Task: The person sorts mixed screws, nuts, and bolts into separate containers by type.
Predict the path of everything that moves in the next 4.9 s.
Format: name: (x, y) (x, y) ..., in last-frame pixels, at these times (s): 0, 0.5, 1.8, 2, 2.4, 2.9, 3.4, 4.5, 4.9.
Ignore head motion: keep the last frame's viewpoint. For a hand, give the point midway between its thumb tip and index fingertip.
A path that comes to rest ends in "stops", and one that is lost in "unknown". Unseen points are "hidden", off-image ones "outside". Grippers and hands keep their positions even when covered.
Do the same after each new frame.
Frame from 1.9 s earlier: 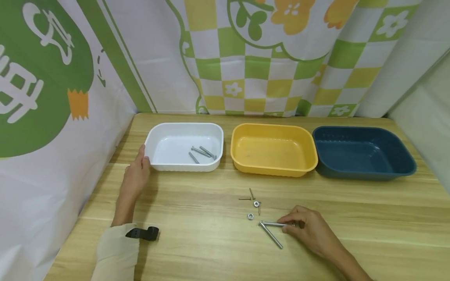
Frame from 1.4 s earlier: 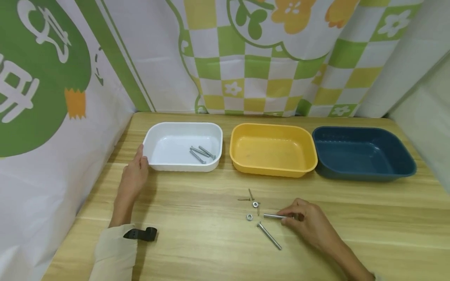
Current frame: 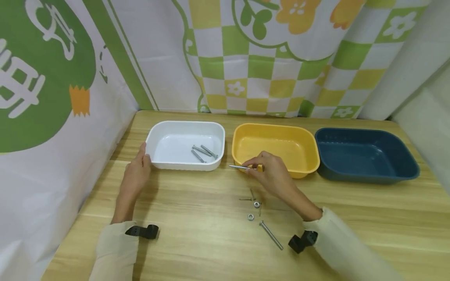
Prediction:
long silver bolt: (241, 167) (219, 158) (199, 158) stops
right hand: (247, 169) (226, 159) (206, 154) (210, 151) (222, 149) (241, 161) (266, 177) (299, 200) (292, 213)

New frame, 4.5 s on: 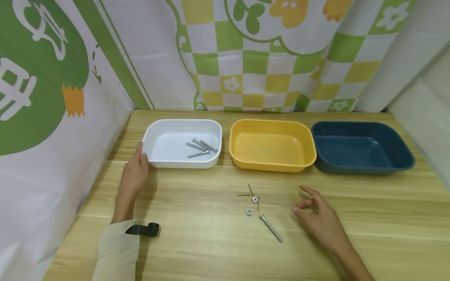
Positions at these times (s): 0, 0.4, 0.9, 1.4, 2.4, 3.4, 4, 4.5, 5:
long silver bolt: (271, 228) (271, 228) (271, 228) (271, 228) (265, 227) (257, 186) (242, 173) (228, 162) (210, 152)
right hand: (297, 195) (290, 207) (280, 216) (271, 224) (267, 229) (260, 187) (247, 174) (231, 163) (213, 153)

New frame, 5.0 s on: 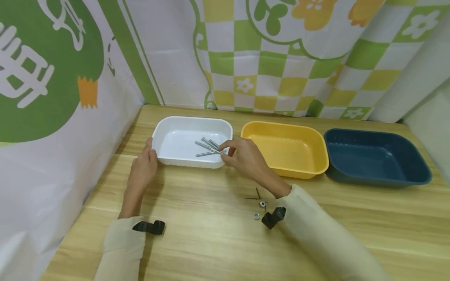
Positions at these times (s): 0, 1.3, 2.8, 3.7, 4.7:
long silver bolt: (221, 152) (220, 151) (213, 156) stops
right hand: (223, 154) (219, 149) (271, 165) (301, 189) (288, 197)

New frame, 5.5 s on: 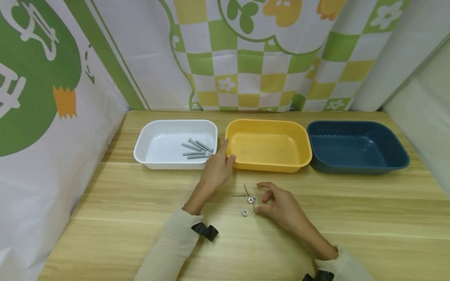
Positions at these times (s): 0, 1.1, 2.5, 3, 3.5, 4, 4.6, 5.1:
small thin dark screw: (254, 205) (254, 205) (256, 202) (255, 199) (265, 178) (269, 158) (269, 152) (262, 156)
right hand: (258, 195) (255, 204) (256, 204) (257, 201) (267, 178) (270, 159) (270, 153) (271, 153)

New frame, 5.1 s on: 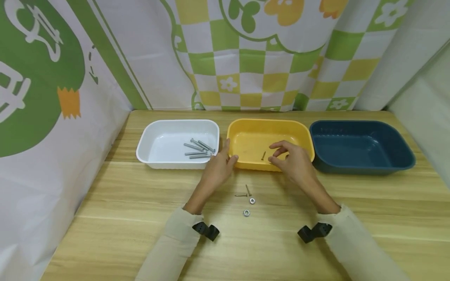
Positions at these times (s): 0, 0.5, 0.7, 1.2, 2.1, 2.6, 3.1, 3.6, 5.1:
right hand: (272, 153) (271, 160) (272, 164) (274, 174) (262, 182) (254, 184) (251, 186) (250, 188) (251, 191)

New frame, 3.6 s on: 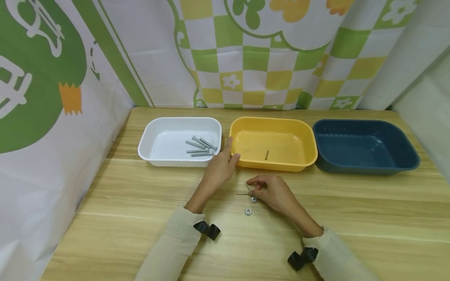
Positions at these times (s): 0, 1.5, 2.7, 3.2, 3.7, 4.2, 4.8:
small thin dark screw: (249, 188) (247, 190) (279, 151) hidden hidden hidden hidden
right hand: (252, 187) (254, 190) (284, 151) (285, 151) (287, 154) (284, 171) (274, 181)

